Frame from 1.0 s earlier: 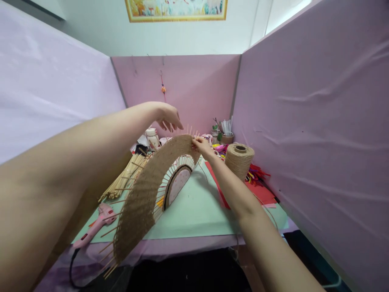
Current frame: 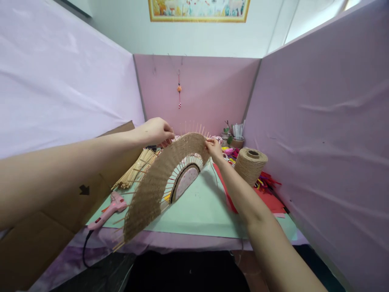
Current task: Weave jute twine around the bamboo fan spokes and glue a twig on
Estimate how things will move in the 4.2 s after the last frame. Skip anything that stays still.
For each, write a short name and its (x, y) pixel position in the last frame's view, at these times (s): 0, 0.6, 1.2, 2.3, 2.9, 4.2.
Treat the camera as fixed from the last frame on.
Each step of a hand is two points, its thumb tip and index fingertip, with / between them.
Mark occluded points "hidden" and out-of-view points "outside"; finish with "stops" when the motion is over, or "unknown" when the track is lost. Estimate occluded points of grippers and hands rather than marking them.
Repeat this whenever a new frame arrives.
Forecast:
jute-woven bamboo fan: (170, 158) (157, 138) (140, 98) (198, 147) (208, 156) (207, 157)
jute twine strand: (213, 170) (221, 186) (242, 222) hidden (286, 227) (246, 168)
left hand: (177, 139)/(174, 143) (158, 119)/(159, 123) (107, 24)/(123, 65) (242, 147)/(266, 127) (231, 143)/(247, 140) (229, 153)/(230, 148)
right hand: (204, 140)/(207, 140) (210, 141)/(209, 139) (240, 117)/(234, 121) (251, 167)/(248, 165) (238, 163)/(236, 163) (251, 167)/(248, 167)

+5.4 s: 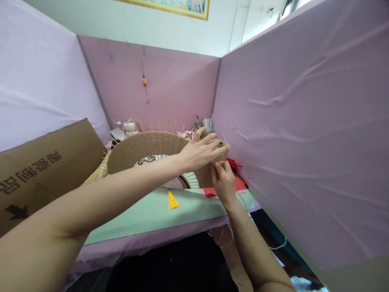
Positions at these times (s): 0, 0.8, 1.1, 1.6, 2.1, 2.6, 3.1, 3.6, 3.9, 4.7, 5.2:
jute-woven bamboo fan: (167, 146) (188, 149) (188, 150) (188, 149) (186, 149) (192, 155) (191, 155) stops
jute twine strand: (242, 201) (232, 201) (238, 198) (239, 202) (229, 195) (224, 221) (236, 194) (233, 197) (232, 196) (236, 199) (235, 200)
left hand: (212, 151)/(229, 149) (212, 158)/(213, 161) (211, 158)/(213, 161) (212, 158)/(213, 161) (212, 158)/(213, 162) (214, 219)/(208, 222) (217, 200)/(219, 198) (216, 199)/(219, 197) (216, 200)/(220, 199) (217, 199)/(221, 201) (217, 202)/(218, 202)
right hand: (213, 167)/(209, 160) (232, 174)/(227, 173) (235, 173)/(231, 173) (233, 180)/(230, 181) (230, 193)/(226, 191) (223, 198)/(218, 194) (232, 211)/(225, 204) (233, 208)/(232, 211) (229, 212)/(227, 214) (217, 222)/(216, 228) (231, 210)/(230, 213)

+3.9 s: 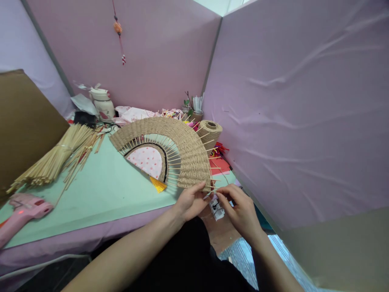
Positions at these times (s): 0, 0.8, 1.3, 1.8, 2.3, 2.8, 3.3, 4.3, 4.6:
jute twine strand: (224, 178) (225, 180) (224, 182) (223, 178) (220, 182) (220, 184) (214, 177) (219, 177) (220, 173)
left hand: (206, 182)/(210, 181) (207, 182)/(211, 183) (207, 184)/(208, 184) (206, 185)/(209, 186) (206, 186)/(206, 187) (206, 187)/(207, 188) (206, 188)/(209, 188) stops
right hand: (219, 194)/(217, 195) (206, 203)/(205, 208) (220, 191)/(218, 194) (213, 184)/(215, 191) (225, 185)/(222, 186) (225, 184)/(223, 186) (210, 177)/(209, 181) (218, 158)/(216, 160) (216, 158)/(216, 160)

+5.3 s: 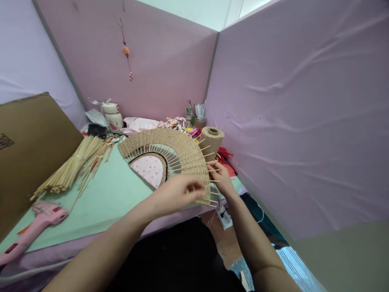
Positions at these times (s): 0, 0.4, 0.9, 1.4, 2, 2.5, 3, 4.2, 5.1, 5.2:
jute-woven bamboo fan: (181, 146) (181, 144) (181, 147) (180, 150) (180, 161) (167, 170) (160, 181) (156, 183) stops
jute twine strand: (213, 213) (221, 186) (225, 178) (231, 186) (226, 177) (224, 179) (204, 194) (200, 195) (185, 189) (186, 189)
left hand: (205, 194)/(206, 195) (209, 168)/(208, 165) (210, 169)/(209, 168) (210, 174)/(208, 175) (175, 173)/(171, 164) (161, 165)/(157, 163) (156, 177)/(152, 173) (149, 182)/(145, 178) (147, 176)/(143, 175) (148, 177)/(144, 176)
right hand: (206, 166)/(206, 168) (212, 163)/(210, 164) (213, 154)/(213, 149) (207, 158)/(211, 159) (195, 163)/(197, 164) (179, 171)/(186, 168) (192, 181)/(195, 177) (181, 167)/(188, 169) (169, 155)/(172, 158) (171, 156)/(174, 158)

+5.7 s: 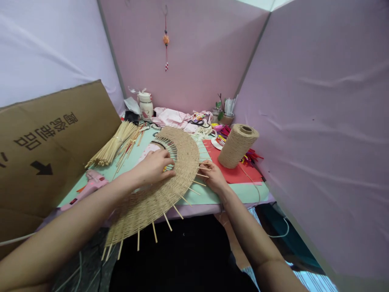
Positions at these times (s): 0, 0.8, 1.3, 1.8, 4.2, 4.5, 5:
jute-woven bamboo fan: (182, 174) (180, 184) (180, 190) (178, 193) hidden hidden hidden
jute twine strand: (204, 169) (201, 176) (208, 179) (205, 176) (203, 168) (204, 165) (194, 181)
left hand: (179, 172)/(176, 167) (198, 179)/(198, 167) (194, 188)/(195, 178) (187, 182)/(191, 176) unknown
right hand: (198, 165)/(202, 166) (198, 178)/(200, 179) (211, 181)/(210, 178) (206, 175)/(208, 175) (204, 169)/(202, 166) (204, 166)/(204, 164) (196, 180)/(196, 179)

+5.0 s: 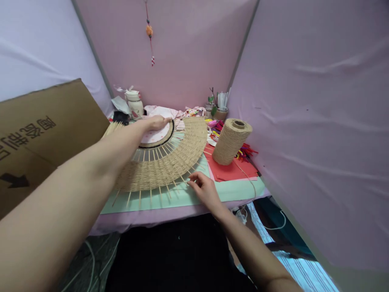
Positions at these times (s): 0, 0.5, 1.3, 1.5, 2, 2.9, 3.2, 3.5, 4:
jute-woven bamboo fan: hidden (166, 178) (140, 186) stops
jute twine strand: (187, 182) (183, 194) (183, 194) (183, 195) (183, 193) (195, 189) (194, 189) (195, 198) (195, 189)
right hand: (189, 181)/(189, 180) (184, 193)/(182, 192) (184, 193)/(184, 191) (183, 193)/(184, 192) (183, 191)/(183, 189) (196, 187)/(198, 190) (195, 187)/(198, 191) (198, 197)/(199, 201) (197, 187)/(203, 194)

